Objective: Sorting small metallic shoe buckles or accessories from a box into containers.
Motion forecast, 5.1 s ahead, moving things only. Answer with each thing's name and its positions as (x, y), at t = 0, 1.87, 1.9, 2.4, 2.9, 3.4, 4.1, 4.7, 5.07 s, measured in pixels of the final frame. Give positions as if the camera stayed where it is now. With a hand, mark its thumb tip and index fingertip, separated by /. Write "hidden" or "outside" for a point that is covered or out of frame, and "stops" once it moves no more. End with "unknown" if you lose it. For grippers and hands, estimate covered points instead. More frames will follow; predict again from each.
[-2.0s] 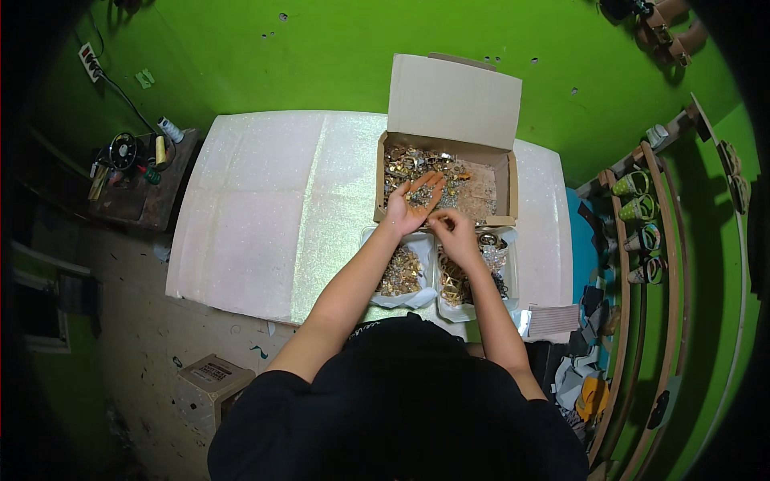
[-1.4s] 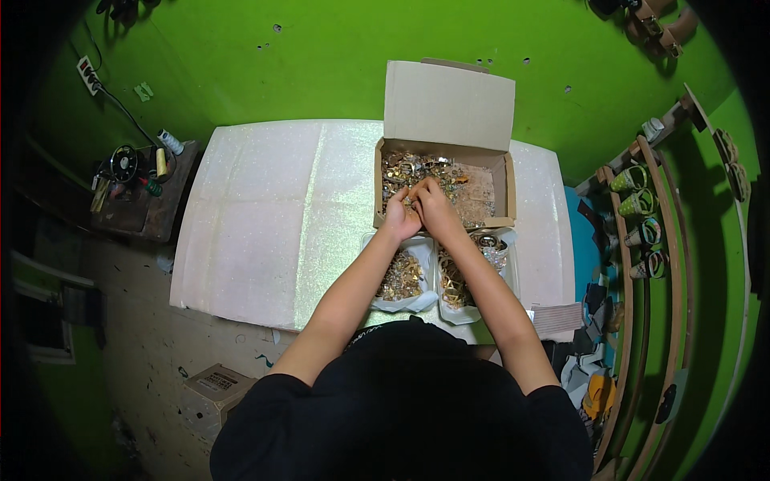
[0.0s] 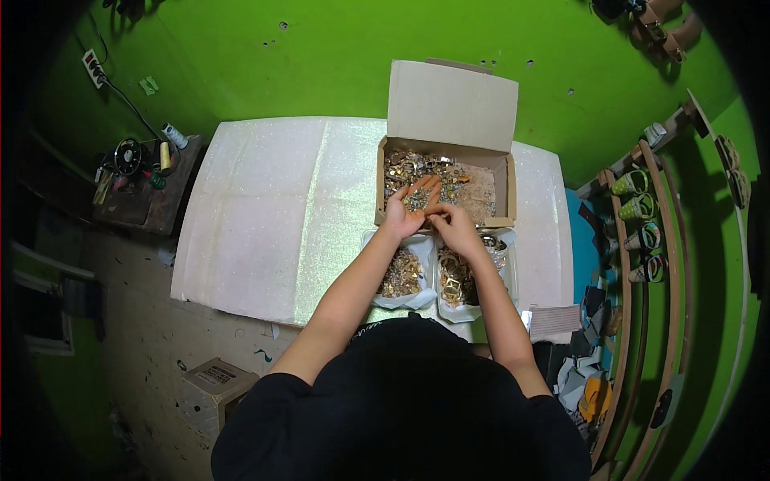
right hand: (435, 218)/(431, 210) (424, 193)/(429, 189) (424, 192)/(429, 189) (423, 193)/(427, 190) (428, 188)/(430, 184) stops

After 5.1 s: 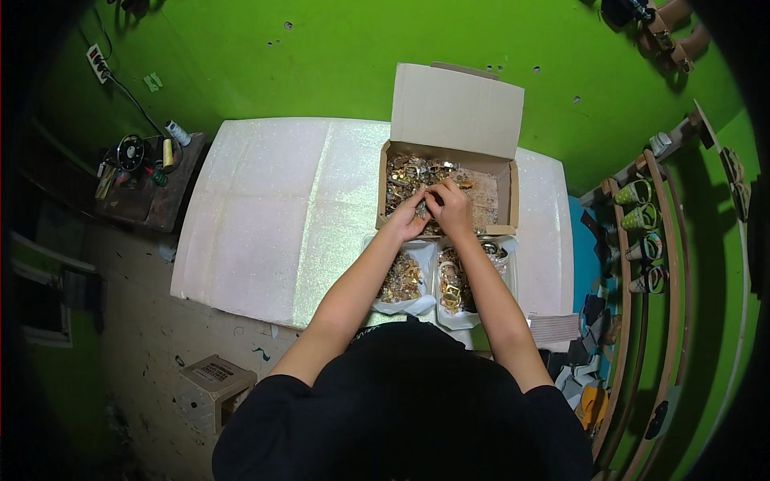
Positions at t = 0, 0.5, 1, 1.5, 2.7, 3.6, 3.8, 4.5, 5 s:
right hand: (430, 194)/(433, 190) (422, 210)/(419, 200) (426, 202)/(425, 191) (425, 244)/(423, 242) (425, 197)/(424, 191) (425, 209)/(424, 193) (417, 210)/(418, 197) (425, 196)/(426, 193) (420, 243)/(417, 239)

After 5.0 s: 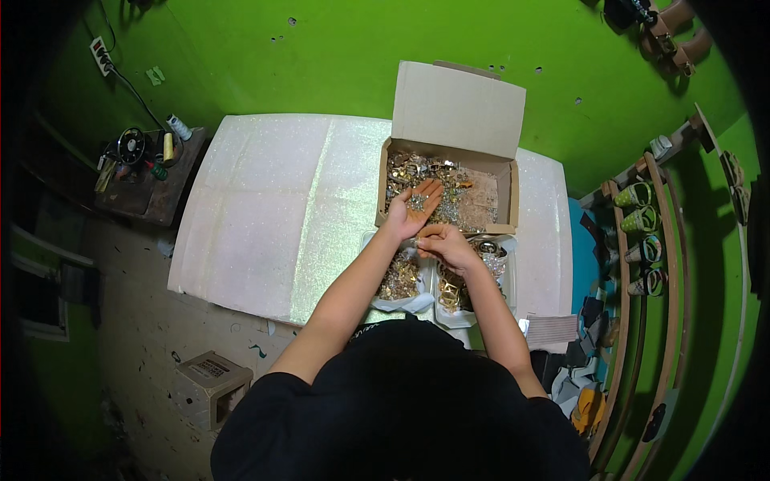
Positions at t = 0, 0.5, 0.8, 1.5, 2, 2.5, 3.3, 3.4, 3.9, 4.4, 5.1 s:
right hand: (420, 240)/(417, 237) (418, 252)/(408, 253) (411, 264)/(402, 262) (421, 206)/(420, 195) (427, 192)/(425, 190) (438, 201)/(431, 198) (427, 247)/(415, 250) (434, 225)/(429, 222) (418, 203)/(420, 192) (421, 197)/(422, 193) (422, 242)/(417, 238)

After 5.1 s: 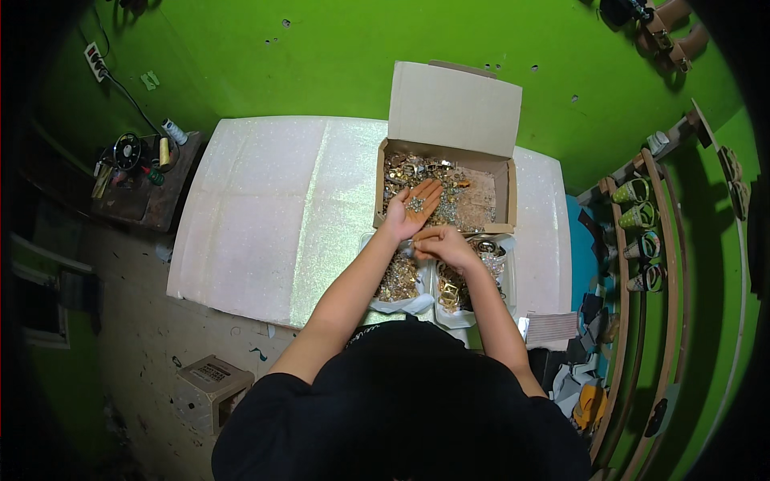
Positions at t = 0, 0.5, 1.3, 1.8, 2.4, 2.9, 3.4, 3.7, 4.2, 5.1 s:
right hand: (420, 242)/(416, 239) (423, 236)/(416, 235) (421, 206)/(419, 198) (420, 204)/(418, 196) (431, 205)/(427, 200) (411, 257)/(410, 256) (414, 268)/(408, 256) (415, 252)/(410, 244) (432, 212)/(426, 196) (427, 209)/(423, 199)

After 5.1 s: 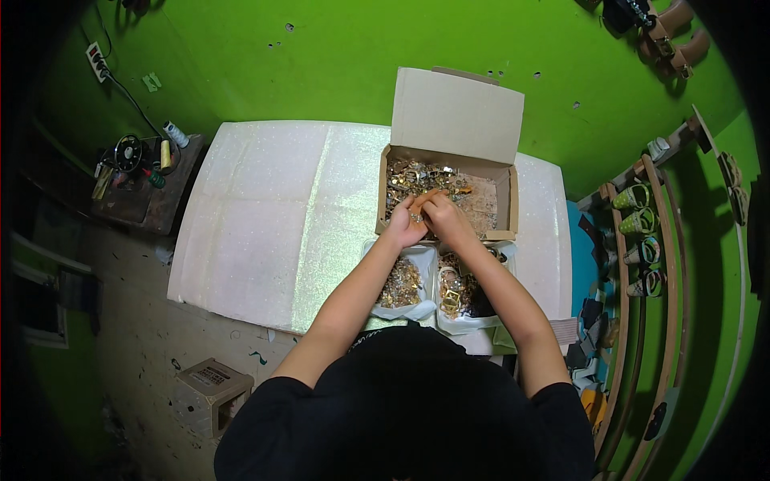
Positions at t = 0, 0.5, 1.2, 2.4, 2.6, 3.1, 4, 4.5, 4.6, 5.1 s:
right hand: (429, 216)/(425, 206) (421, 243)/(419, 239) (419, 209)/(420, 205) (426, 220)/(420, 213) (423, 222)/(423, 214) (422, 216)/(421, 209) (415, 264)/(408, 264) (426, 241)/(421, 232) (434, 220)/(434, 206) (432, 215)/(433, 206)

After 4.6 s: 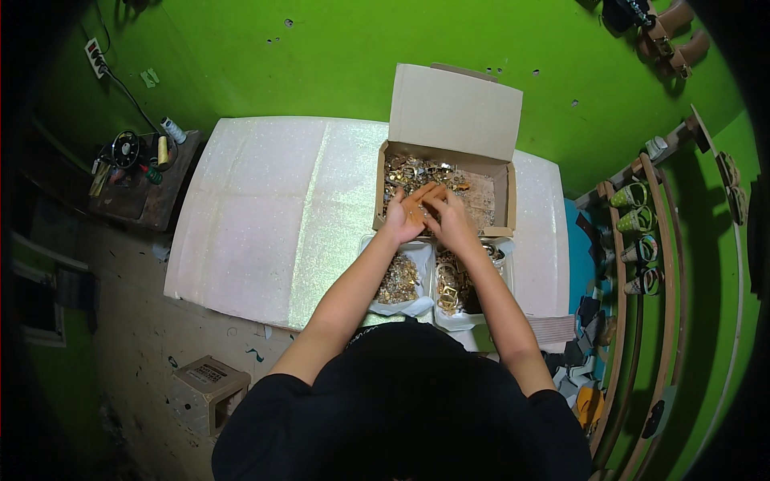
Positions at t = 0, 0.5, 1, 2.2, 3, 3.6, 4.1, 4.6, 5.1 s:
left hand: (401, 184)/(438, 183) (402, 186)/(436, 186) (402, 185)/(438, 188) (395, 183)/(434, 184) (394, 181)/(438, 185) (406, 172)/(429, 170) (429, 173)/(421, 160) (417, 197)/(414, 180) (410, 200)/(405, 181)
right hand: (432, 216)/(431, 202) (429, 211)/(430, 202) (427, 210)/(427, 203) (419, 246)/(417, 239) (438, 203)/(442, 200) (436, 209)/(439, 210) (430, 233)/(426, 229) (462, 184)/(461, 184) (433, 193)/(444, 194)

